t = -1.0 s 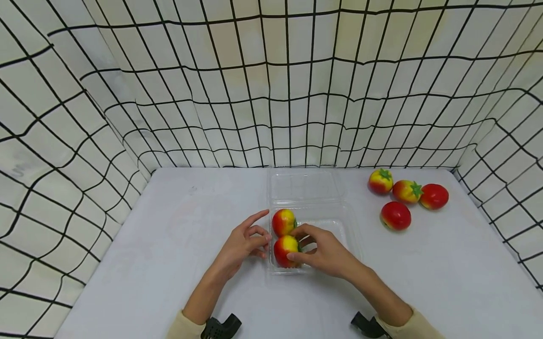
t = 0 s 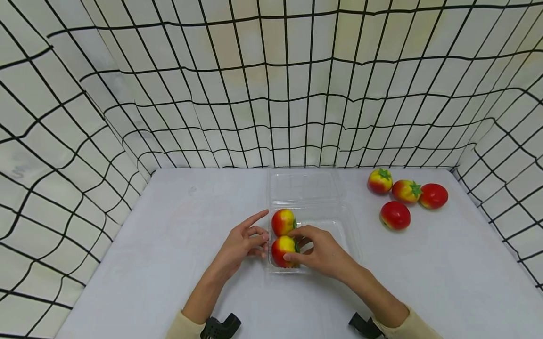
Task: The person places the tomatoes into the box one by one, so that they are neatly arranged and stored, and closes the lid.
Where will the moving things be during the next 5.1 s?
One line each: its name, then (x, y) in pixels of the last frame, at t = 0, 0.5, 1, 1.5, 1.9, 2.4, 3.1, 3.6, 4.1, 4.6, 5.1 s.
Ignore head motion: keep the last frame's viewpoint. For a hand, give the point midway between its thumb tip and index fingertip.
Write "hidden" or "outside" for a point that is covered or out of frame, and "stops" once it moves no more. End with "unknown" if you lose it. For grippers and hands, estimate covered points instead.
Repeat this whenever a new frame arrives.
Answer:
right hand: (274, 247) (276, 247) (292, 234) (303, 226) (310, 223) (323, 216) (342, 209) (353, 205) (362, 203) (371, 203) (375, 204)

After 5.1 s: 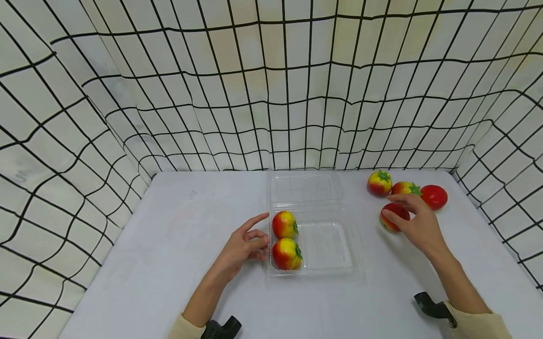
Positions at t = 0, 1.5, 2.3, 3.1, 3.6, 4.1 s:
red and yellow tomato: (395, 218) (394, 216) (393, 212) (383, 209) (377, 210) (369, 209)
right hand: (375, 205) (376, 213) (381, 211) (372, 208) (365, 207) (357, 205)

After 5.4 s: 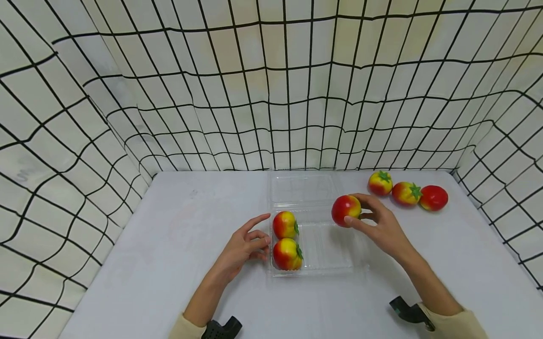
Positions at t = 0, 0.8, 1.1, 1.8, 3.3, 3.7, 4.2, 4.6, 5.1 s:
red and yellow tomato: (346, 211) (330, 217) (324, 220) (317, 222) (309, 227) stops
right hand: (337, 207) (321, 213) (315, 216) (307, 219) (300, 224) stops

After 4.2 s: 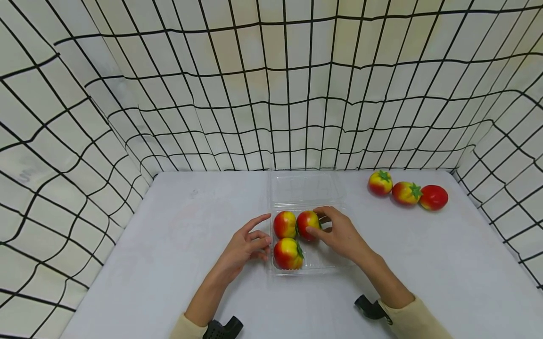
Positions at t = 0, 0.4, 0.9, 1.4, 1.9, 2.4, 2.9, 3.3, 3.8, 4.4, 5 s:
right hand: (300, 221) (300, 221) (302, 220) (308, 215) (322, 204) (336, 194) (343, 191) (349, 188) (357, 186) (359, 184) (362, 184)

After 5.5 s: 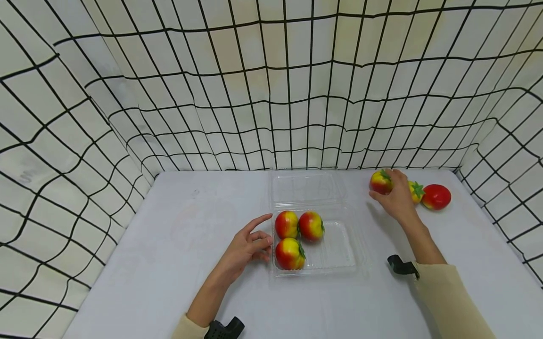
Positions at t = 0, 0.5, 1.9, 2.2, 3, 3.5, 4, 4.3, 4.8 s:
red and yellow tomato: (382, 183) (379, 183) (371, 192) (371, 193) (369, 191) (364, 194) (358, 197) (355, 199) (352, 203)
right hand: (367, 181) (365, 184) (358, 191) (358, 191) (355, 186) (353, 189) (346, 194) (342, 196) (340, 199)

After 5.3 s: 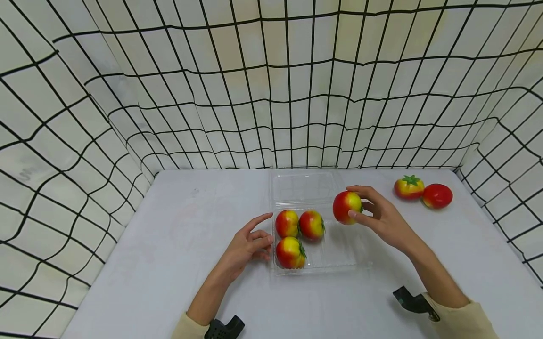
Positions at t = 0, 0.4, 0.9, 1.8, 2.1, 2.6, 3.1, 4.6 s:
red and yellow tomato: (347, 207) (339, 216) (331, 228) (321, 243) (318, 248) stops
right hand: (337, 202) (329, 211) (322, 221) (310, 238) (308, 242) (308, 244) (309, 245) (341, 209)

